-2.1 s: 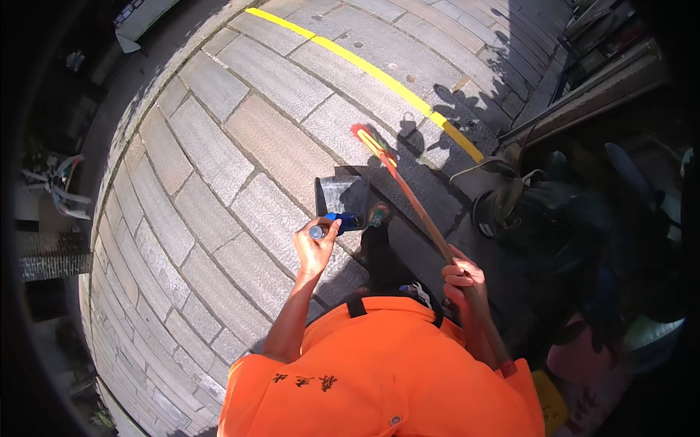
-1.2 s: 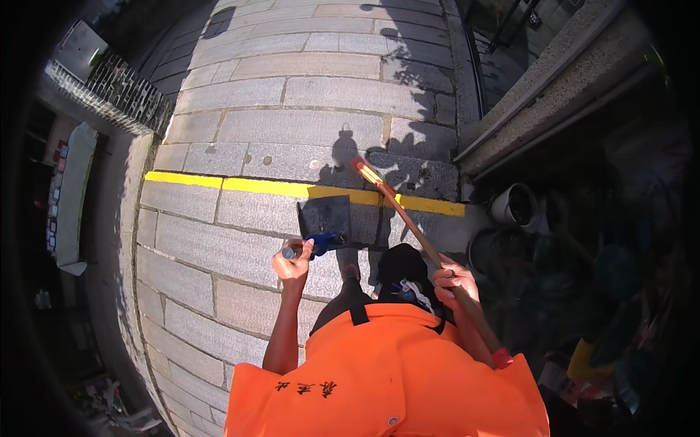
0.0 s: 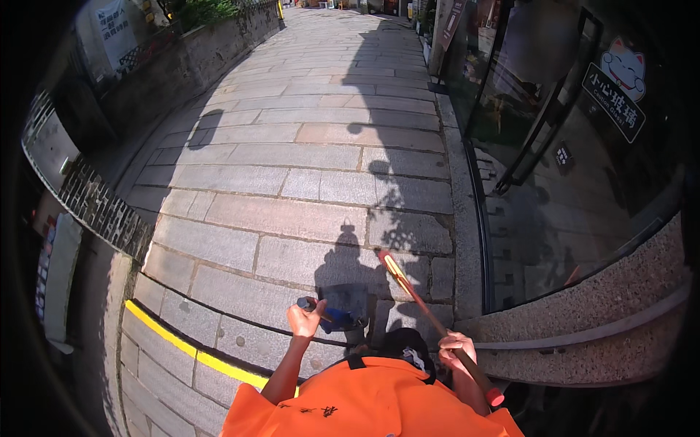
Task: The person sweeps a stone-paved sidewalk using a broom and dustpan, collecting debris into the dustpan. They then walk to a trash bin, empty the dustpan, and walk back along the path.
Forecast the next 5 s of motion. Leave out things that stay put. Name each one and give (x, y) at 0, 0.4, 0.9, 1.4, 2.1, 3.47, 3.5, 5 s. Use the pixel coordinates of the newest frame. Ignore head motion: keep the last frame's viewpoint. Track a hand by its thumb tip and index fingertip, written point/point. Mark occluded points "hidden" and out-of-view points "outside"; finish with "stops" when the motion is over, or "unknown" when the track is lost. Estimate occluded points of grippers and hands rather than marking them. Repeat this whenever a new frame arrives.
long-handled broom with red and green bristles: (417, 298) (407, 201) (403, 121) (406, 85) (405, 55) (399, 34) (399, 35) (332, 45)
dark dustpan with blue-jointed upright handle: (340, 310) (342, 219) (356, 140) (375, 91) (377, 64) (381, 35) (380, 36) (339, 52)
left hand: (323, 301)/(319, 307) (325, 214)/(322, 220) (348, 137)/(345, 140) (368, 90)/(365, 92) (371, 62)/(370, 63) (378, 35)/(377, 36) (378, 36)/(377, 36) (342, 51)/(343, 52)
right hand: (453, 333)/(457, 342) (441, 220)/(446, 227) (432, 134)/(433, 132) (425, 91)/(428, 91) (418, 58)/(420, 57) (410, 33)/(408, 34) (410, 34)/(408, 34) (343, 41)/(339, 44)

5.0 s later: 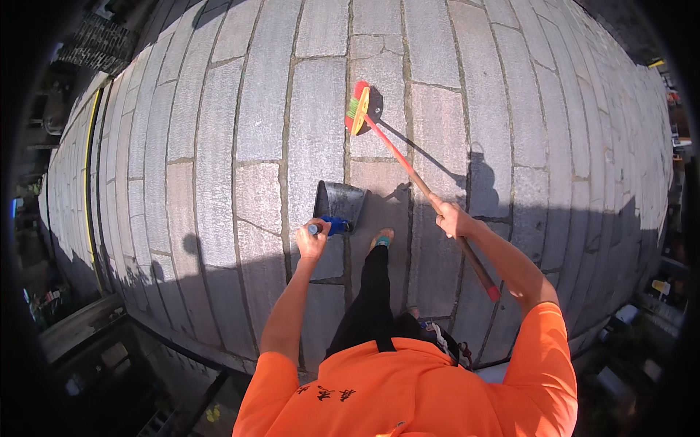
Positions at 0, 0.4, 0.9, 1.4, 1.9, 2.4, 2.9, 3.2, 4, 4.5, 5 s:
long-handled broom with red and green bristles: (407, 166) (428, 157) (419, 252) (423, 258) (411, 272) (404, 356) (384, 345) (380, 391) (445, 413) (450, 413) (474, 395)
dark dustpan with blue-jointed upright handle: (338, 210) (339, 209) (332, 225) (340, 263) (345, 297) (329, 318) (317, 337) (316, 338) (444, 352) (486, 341) (500, 318)
left hand: (327, 224)/(324, 227) (334, 224)/(330, 226) (335, 246)/(331, 248) (325, 281)/(322, 281) (330, 314)/(327, 315) (325, 337)/(323, 337) (317, 351)/(313, 351) (317, 351)/(313, 351) (417, 357)/(416, 355) (477, 337)/(479, 333) (499, 311)/(500, 307)
right hand: (440, 218)/(433, 192) (477, 227)/(470, 198) (482, 313)/(472, 288) (441, 316)/(443, 291) (430, 319)/(430, 294) (445, 402)/(445, 380) (410, 388)/(409, 369) outside/(415, 422) (420, 436)/(426, 427) (425, 430)/(428, 423) (442, 435)/(445, 425)

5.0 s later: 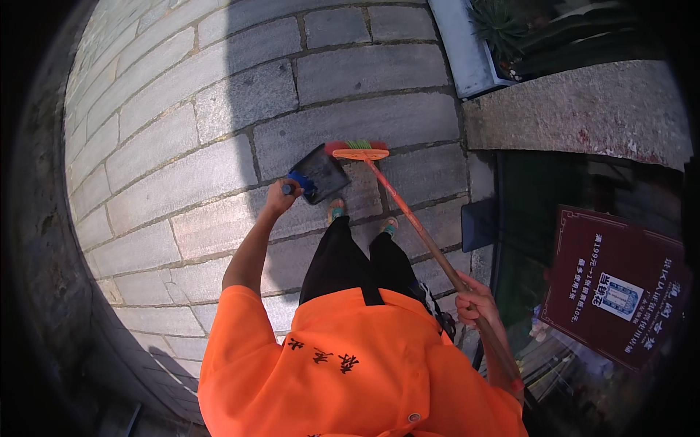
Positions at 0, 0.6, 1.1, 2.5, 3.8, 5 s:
long-handled broom with red and green bristles: (416, 223) (439, 143) (428, 31) outside hidden hidden
dark dustpan with blue-jointed upright handle: (316, 177) (318, 146) (321, 30) outside hidden hidden
left hand: (302, 191)/(297, 189) (287, 162)/(285, 167) (279, 65)/(277, 71) outside unknown
right hand: (461, 293)/(457, 271) (478, 201)/(472, 185) (482, 71)/(469, 61) outside unknown

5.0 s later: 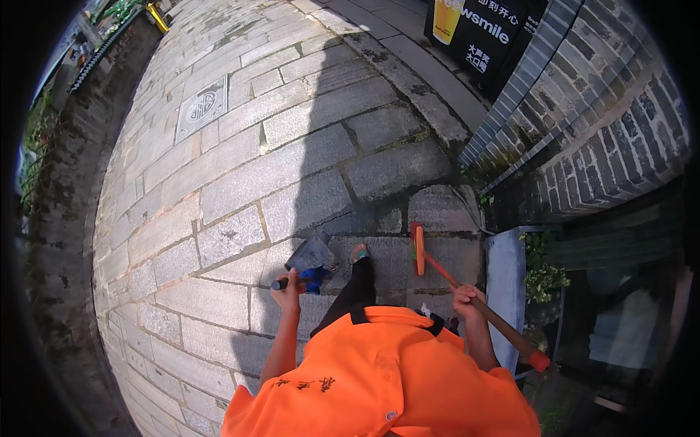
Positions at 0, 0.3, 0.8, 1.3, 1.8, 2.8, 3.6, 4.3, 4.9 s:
long-handled broom with red and green bristles: (451, 281) (441, 210) (412, 102) (369, 38) (344, 16) outside outside outside outside
dark dustpan with blue-jointed upright handle: (312, 265) (312, 189) (304, 89) (291, 53) (279, 22) (253, 3) outside outside outside
left hand: (291, 268)/(295, 276) (287, 188)/(289, 197) (281, 93)/(283, 100) (281, 54)/(282, 58) (271, 24)/(272, 26) (247, 4)/(248, 6) outside outside outside
right hand: (467, 281)/(452, 281) (458, 212)/(462, 214) (422, 94)/(422, 94) (380, 36)/(373, 39) (350, 13)/(349, 11) outside outside outside outside

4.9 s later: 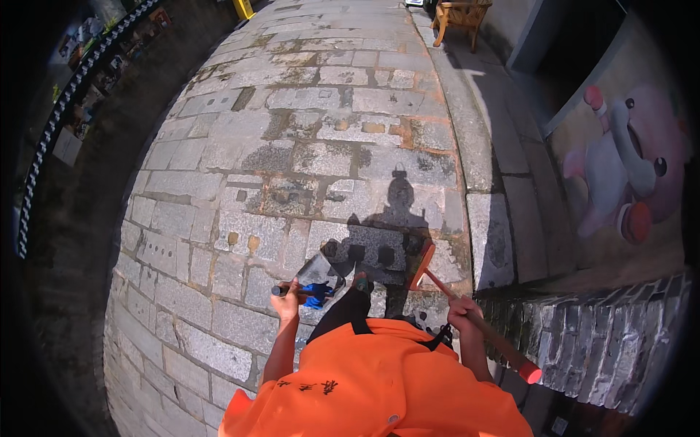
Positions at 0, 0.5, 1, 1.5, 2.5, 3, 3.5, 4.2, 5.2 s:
long-handled broom with red and green bristles: (451, 295) (443, 165) (423, 48) (405, 33) (366, 2) (368, 0) outside outside outside
dark dustpan with blue-jointed upright handle: (318, 282) (324, 143) (337, 73) (344, 38) (345, 13) (339, 17) (341, 9) (322, 0) outside
left hand: (295, 279)/(297, 288) (307, 145)/(306, 153) (327, 71)/(326, 77) (336, 37)/(336, 41) (341, 14)/(340, 16) (332, 17)/(332, 19) (334, 8)/(333, 10) (316, 1)/(316, 2) outside
right hand: (465, 295)/(452, 292) (454, 163)/(443, 163) (438, 58)/(433, 56) (419, 42)/(420, 43) (385, 1)/(383, 2) outside outside outside outside

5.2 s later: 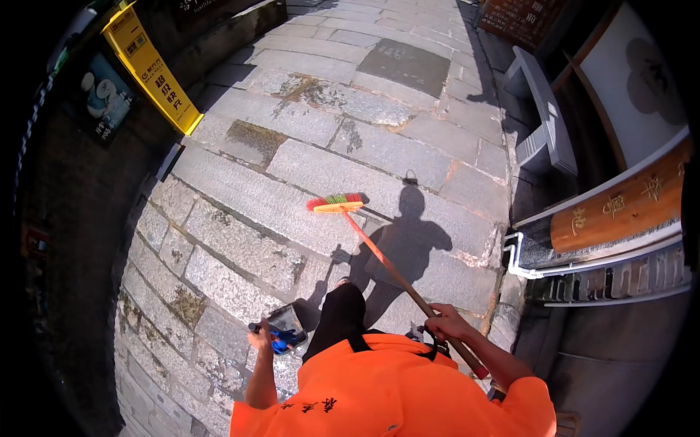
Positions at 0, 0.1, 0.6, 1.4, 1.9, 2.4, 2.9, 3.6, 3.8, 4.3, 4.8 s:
long-handled broom with red and green bristles: (387, 263) (420, 222) (501, 155) (513, 67) (502, 48) (508, 38) (505, 31) (507, 24) (505, 20) (498, 26) (497, 11)
dark dustpan with blue-jointed upright handle: (283, 330) (301, 290) (390, 125) (449, 64) (467, 43) (473, 25) (476, 25) (479, 25) (478, 23) (475, 28) (476, 21)
left hand: (262, 316)/(264, 325) (279, 277)/(281, 287) (366, 127)/(364, 135) (439, 58)/(437, 62) (460, 37)/(458, 39) (474, 25)/(471, 27) (477, 26)/(474, 27) (476, 23)/(475, 24) (475, 21)/(474, 22) (476, 26)/(475, 27) (477, 20)/(477, 21)
right hand: (429, 324)/(423, 314) (446, 279)/(442, 273) (506, 169)/(508, 172) (523, 77)/(519, 76) (516, 60)/(515, 61) (521, 49)/(521, 50) (516, 37)/(516, 38) (525, 27)/(523, 29) (521, 24)/(519, 26) (518, 26)/(516, 28) (515, 14)/(513, 16)

